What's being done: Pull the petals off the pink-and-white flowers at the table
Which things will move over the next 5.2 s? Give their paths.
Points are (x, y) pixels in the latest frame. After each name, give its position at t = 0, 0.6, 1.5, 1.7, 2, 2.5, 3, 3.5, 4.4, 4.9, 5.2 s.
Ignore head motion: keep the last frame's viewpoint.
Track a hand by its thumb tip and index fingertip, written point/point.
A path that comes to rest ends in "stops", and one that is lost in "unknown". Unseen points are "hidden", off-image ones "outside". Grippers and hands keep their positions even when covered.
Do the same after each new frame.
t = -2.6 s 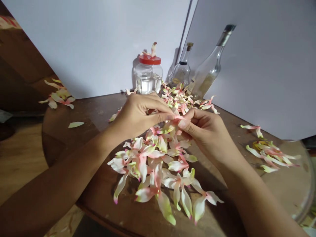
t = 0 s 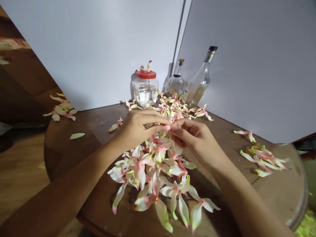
pink-and-white flower cluster: (169, 128) (169, 130) (172, 122) (171, 124) (174, 122) (173, 122) (176, 128) (201, 118) (172, 122) (196, 116) (171, 125)
left hand: (170, 129)/(175, 126) (168, 131)/(170, 130) (167, 119)/(165, 116) (167, 119)/(166, 118) (172, 125)/(169, 122) (172, 118)/(168, 118) (176, 128)/(174, 127) (144, 95)/(141, 102) (164, 115)/(164, 112) (139, 95)/(140, 93) (158, 117)/(175, 118)
right hand: (170, 129)/(169, 133) (168, 133)/(173, 140) (179, 125)/(174, 129) (178, 128)/(171, 126) (178, 124)/(173, 132) (180, 120)/(181, 131) (178, 128)/(183, 134) (203, 113)/(209, 121) (181, 120)/(179, 128) (198, 112)/(199, 109) (179, 122)/(180, 143)

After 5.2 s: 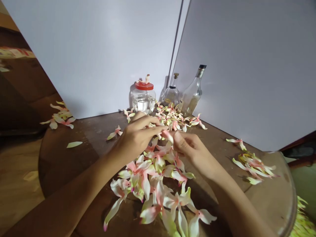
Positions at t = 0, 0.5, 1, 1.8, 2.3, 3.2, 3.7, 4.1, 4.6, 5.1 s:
pink-and-white flower cluster: (166, 135) (166, 135) (174, 123) (164, 139) (165, 136) (166, 136) (164, 136) (174, 125) (165, 138) (179, 122)
left hand: (154, 127)/(169, 128) (160, 129)/(164, 133) (157, 138)/(163, 128) (164, 139)/(171, 132) (162, 134)/(166, 134) (163, 135)/(168, 133) (159, 128)/(162, 129) (125, 98)/(127, 104) (165, 136)/(168, 136) (121, 97)/(125, 100)
right hand: (173, 133)/(175, 152) (165, 140)/(173, 153) (178, 129)/(182, 144) (168, 137)/(176, 134) (165, 141)/(169, 151) (166, 140)/(165, 143) (168, 139)/(172, 148) (182, 127)/(180, 138) (165, 141)/(172, 149) (183, 125)/(182, 135)

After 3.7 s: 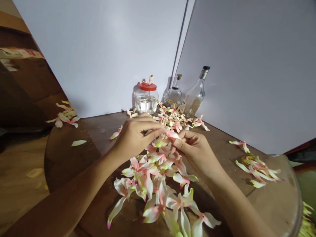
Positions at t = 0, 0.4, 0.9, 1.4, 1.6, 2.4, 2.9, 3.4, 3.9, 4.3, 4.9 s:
pink-and-white flower cluster: (168, 136) (178, 126) (169, 139) (183, 123) (183, 125) (177, 138) (174, 138) (170, 131) (165, 133) hidden hidden
pile of pink-and-white petals: (159, 188) (159, 188) (159, 188) (159, 188) (159, 188) (159, 188) (159, 188) (159, 188) (159, 188) (159, 188) (167, 201)
left hand: (163, 128)/(166, 130) (130, 98)/(132, 104) (169, 137)/(171, 137) (126, 98)/(129, 100) (151, 117)/(152, 112) (154, 120)/(156, 121) (172, 139)/(173, 135) (168, 132)/(168, 134) (138, 101)/(138, 112) (128, 149)/(134, 140) (147, 228)/(173, 183)
right hand: (172, 139)/(176, 149) (186, 128)/(184, 139) (169, 142)/(176, 150) (187, 127)/(186, 136) (186, 127)/(182, 130) (175, 143)/(179, 149) (175, 147)/(173, 144) (172, 141)/(166, 142) (173, 144)/(170, 148) (187, 164)/(179, 136) outside/(163, 174)

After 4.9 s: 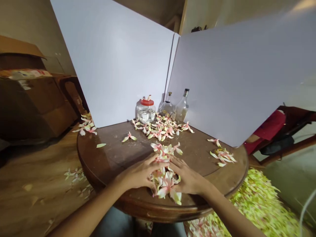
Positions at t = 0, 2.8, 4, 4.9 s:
pink-and-white flower with green tips: (129, 137) (129, 137) (154, 124) (164, 128)
left hand: (154, 190)/(168, 163) outside (152, 126)/(152, 124) (163, 135)/(160, 133)

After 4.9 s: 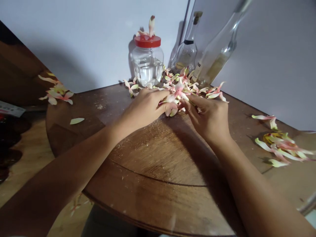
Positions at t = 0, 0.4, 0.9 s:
left hand: (174, 108)/(167, 104) (169, 101)/(164, 109) (167, 100)/(174, 85)
right hand: (183, 103)/(183, 112) (176, 107)/(175, 109) (174, 107)/(171, 114)

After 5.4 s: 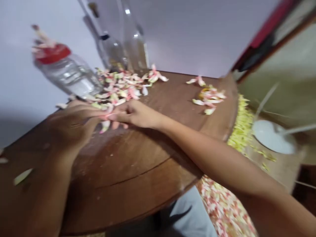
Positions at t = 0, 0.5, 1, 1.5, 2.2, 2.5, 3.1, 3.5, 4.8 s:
pink-and-white flower with green tips: (107, 117) (97, 120) (105, 112) (109, 118) (106, 122) (64, 105) (102, 118) (101, 118) (47, 105)
right hand: (101, 120)/(106, 127) (97, 118)/(110, 127) (105, 113)/(101, 106) (104, 113)/(106, 111) (106, 113)/(111, 96) unknown

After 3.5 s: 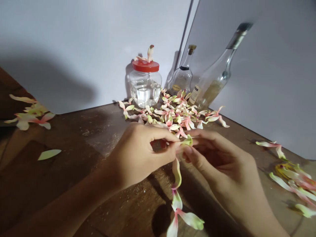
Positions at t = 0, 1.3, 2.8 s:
pink-and-white flower with green tips: (180, 151) (136, 109) (188, 162)
left hand: (179, 148)/(188, 150) (137, 103)/(139, 109) (191, 156)/(196, 154)
right hand: (184, 153)/(187, 139) (219, 141)/(214, 161) (191, 153)/(190, 162)

